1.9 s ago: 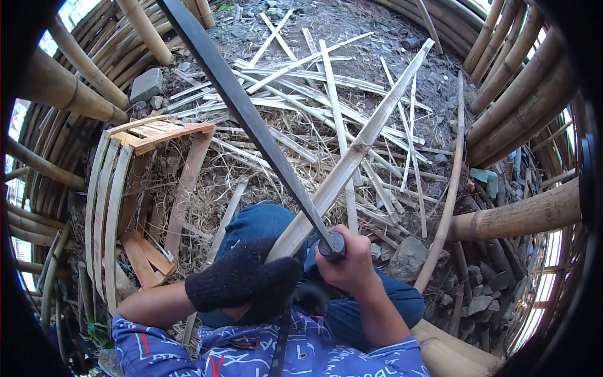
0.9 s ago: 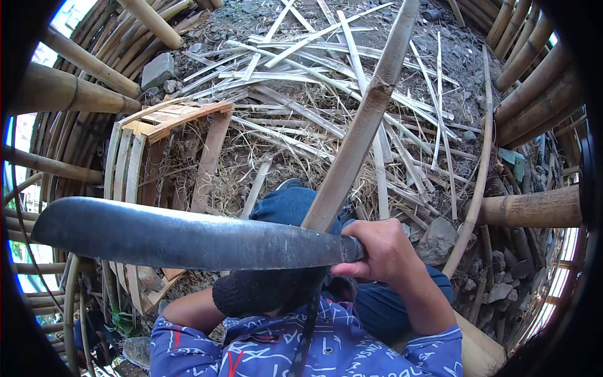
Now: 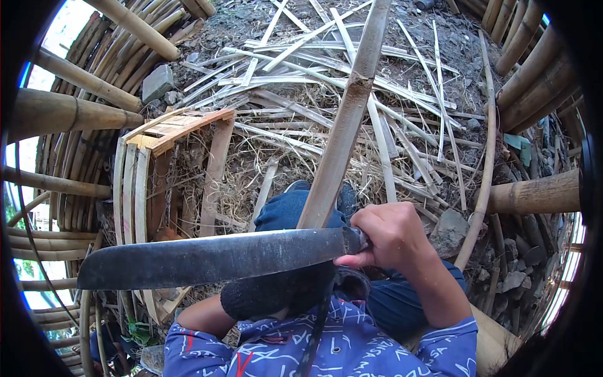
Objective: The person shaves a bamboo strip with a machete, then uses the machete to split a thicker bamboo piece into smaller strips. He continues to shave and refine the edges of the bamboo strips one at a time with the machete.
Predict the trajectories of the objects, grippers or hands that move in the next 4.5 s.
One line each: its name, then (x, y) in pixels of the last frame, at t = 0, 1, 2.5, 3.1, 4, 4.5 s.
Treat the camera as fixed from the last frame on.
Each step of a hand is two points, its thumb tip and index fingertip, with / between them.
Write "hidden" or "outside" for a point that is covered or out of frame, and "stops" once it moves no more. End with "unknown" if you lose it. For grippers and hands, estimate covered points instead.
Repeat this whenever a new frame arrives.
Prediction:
machete: (231, 256) (250, 240) (239, 243) (260, 217) (231, 227) (237, 251)
long bamboo strip: (351, 113) (356, 113) (351, 116) (357, 114) (363, 113) (355, 119)
left hand: (314, 268)/(329, 257) (317, 253)/(329, 233) (313, 255)/(316, 245) (312, 250)/(335, 239) (333, 266)/(336, 253) (328, 268)/(337, 250)
right hand: (333, 260)/(368, 230) (354, 239)/(391, 208) (340, 254)/(380, 228) (365, 228)/(401, 204) (347, 258)/(384, 236) (335, 263)/(375, 235)

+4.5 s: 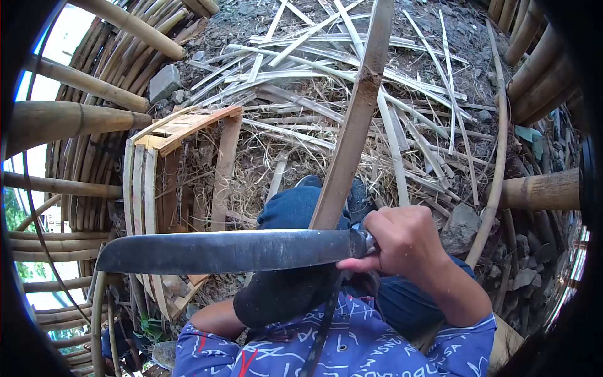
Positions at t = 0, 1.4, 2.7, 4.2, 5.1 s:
machete: (240, 251) (229, 232) (243, 240) (251, 188) (280, 169)
long bamboo strip: (360, 113) (374, 111) (354, 108) (350, 105) (349, 104)
left hand: (333, 268)/(343, 250) (334, 265)/(339, 244) (320, 253)/(341, 249) (308, 253)/(311, 233) (302, 258)/(304, 246)
right hand: (340, 262)/(382, 234) (339, 261)/(387, 238) (346, 246)/(391, 217) (361, 210)/(403, 192) (383, 177)/(419, 153)

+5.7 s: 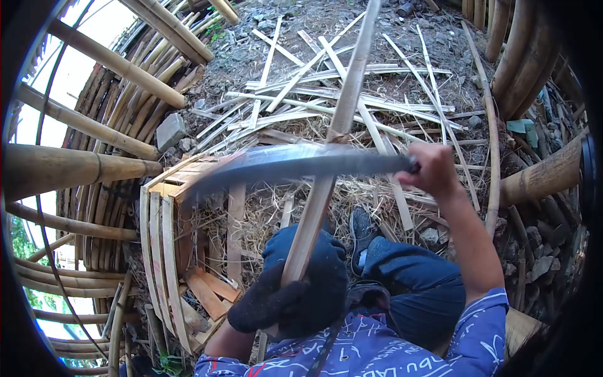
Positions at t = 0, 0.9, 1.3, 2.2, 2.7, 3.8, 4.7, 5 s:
machete: (300, 162) (359, 110) (412, 105) (259, 237) (266, 241) (360, 90) (268, 275) (289, 200)
long bamboo strip: (336, 141) (352, 169) (377, 153) (378, 145) (377, 146) (372, 150) (387, 155) (370, 153)
left hand: (306, 280)/(306, 276) (339, 283)/(340, 260) (340, 296)/(344, 277) (360, 299)/(368, 282) (360, 289)/(355, 283) (343, 299)/(336, 287) (345, 304)/(347, 286) (344, 292)/(342, 284)
right hand: (390, 175)/(417, 162) (339, 232)/(356, 230) (360, 216)/(367, 196) (355, 285)/(393, 264) (367, 271)/(405, 244) (431, 155)/(455, 155) (354, 285)/(397, 258) (382, 239)/(423, 217)

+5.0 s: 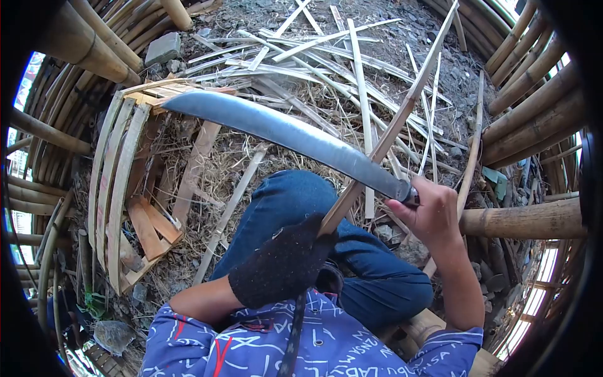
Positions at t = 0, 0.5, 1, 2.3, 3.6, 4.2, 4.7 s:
machete: (297, 137) (348, 91) (300, 128) (254, 224) (363, 91) (270, 206) (402, 86)
long bamboo strip: (399, 121) (400, 120) (400, 111) (398, 130) (378, 134) (394, 124) (387, 124)
left hand: (330, 249)/(329, 239) (321, 261)/(324, 246) (321, 239)/(320, 229) (317, 264)/(322, 246) (318, 252)/(316, 234) (310, 266)/(322, 236) (310, 253)/(309, 236)
right hand: (382, 203)/(417, 198) (414, 161)/(439, 167) (388, 194)/(418, 192) (348, 250)/(390, 228) (411, 179)/(435, 184) (360, 230)/(406, 211) (427, 143)/(440, 156)

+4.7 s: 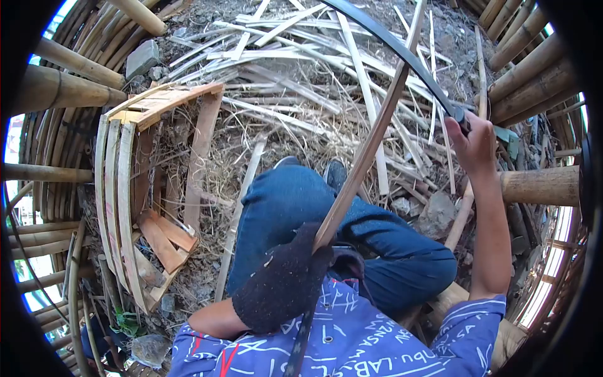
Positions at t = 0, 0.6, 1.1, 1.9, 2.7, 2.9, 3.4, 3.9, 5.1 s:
machete: (400, 52) (259, 114) (208, 188) (255, 196) (314, 85) (255, 210) (263, 225) (276, 204) (402, 63)
long bamboo strip: (391, 99) (411, 87) (345, 73) (383, 101) (389, 110) (388, 114) (389, 122) (392, 122) (387, 108)
left hand: (324, 257)/(320, 237) (331, 247)/(337, 241) (325, 252)/(325, 223) (367, 248)/(364, 222) (362, 239)/(355, 230) (352, 248)/(356, 224) (352, 257)/(359, 240) (353, 249)/(371, 224) (356, 245)/(333, 246)
right hand: (439, 114)/(454, 127) (384, 214)/(406, 206) (350, 273)/(397, 250) (351, 233)/(398, 213) (390, 172)/(416, 179) (350, 244)/(394, 225) (359, 240)/(404, 210) (377, 219)/(422, 192) (448, 140)/(458, 158)

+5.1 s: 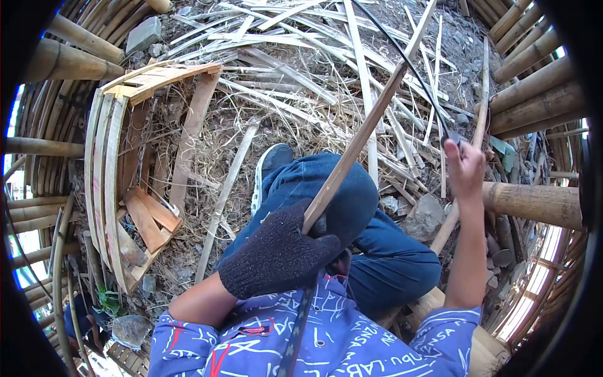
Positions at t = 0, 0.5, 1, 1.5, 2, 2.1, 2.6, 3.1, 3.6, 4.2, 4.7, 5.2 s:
machete: (405, 58) (247, 196) (267, 180) (275, 181) (423, 57) (409, 67) (287, 95) (260, 186) (334, 60) (288, 93) (355, 77) (386, 84)
long bamboo strip: (384, 99) (379, 105) (393, 106) (391, 107) (386, 96) (376, 96) (370, 89) (412, 88) (399, 101) (386, 91) (415, 103) (421, 117)
left hand: (339, 238)/(314, 237) (334, 250)/(342, 230) (335, 243)/(344, 229) (347, 242)/(359, 207) (337, 242)/(319, 227) (331, 238)/(315, 225) (341, 223)/(326, 215) (377, 244)/(379, 220) (365, 264)/(362, 228) (340, 222)/(335, 216) (347, 228)/(348, 206) (331, 222)/(332, 202)
right hand: (445, 141)/(453, 161) (337, 238)/(389, 225) (367, 218)/(415, 195) (379, 200)/(423, 174) (445, 139)/(445, 158) (428, 153)/(423, 173) (372, 201)/(391, 206) (367, 235)/(409, 219) (415, 159)/(435, 166) (372, 202)/(384, 190) (385, 210)/(396, 195) (392, 213)/(395, 200)

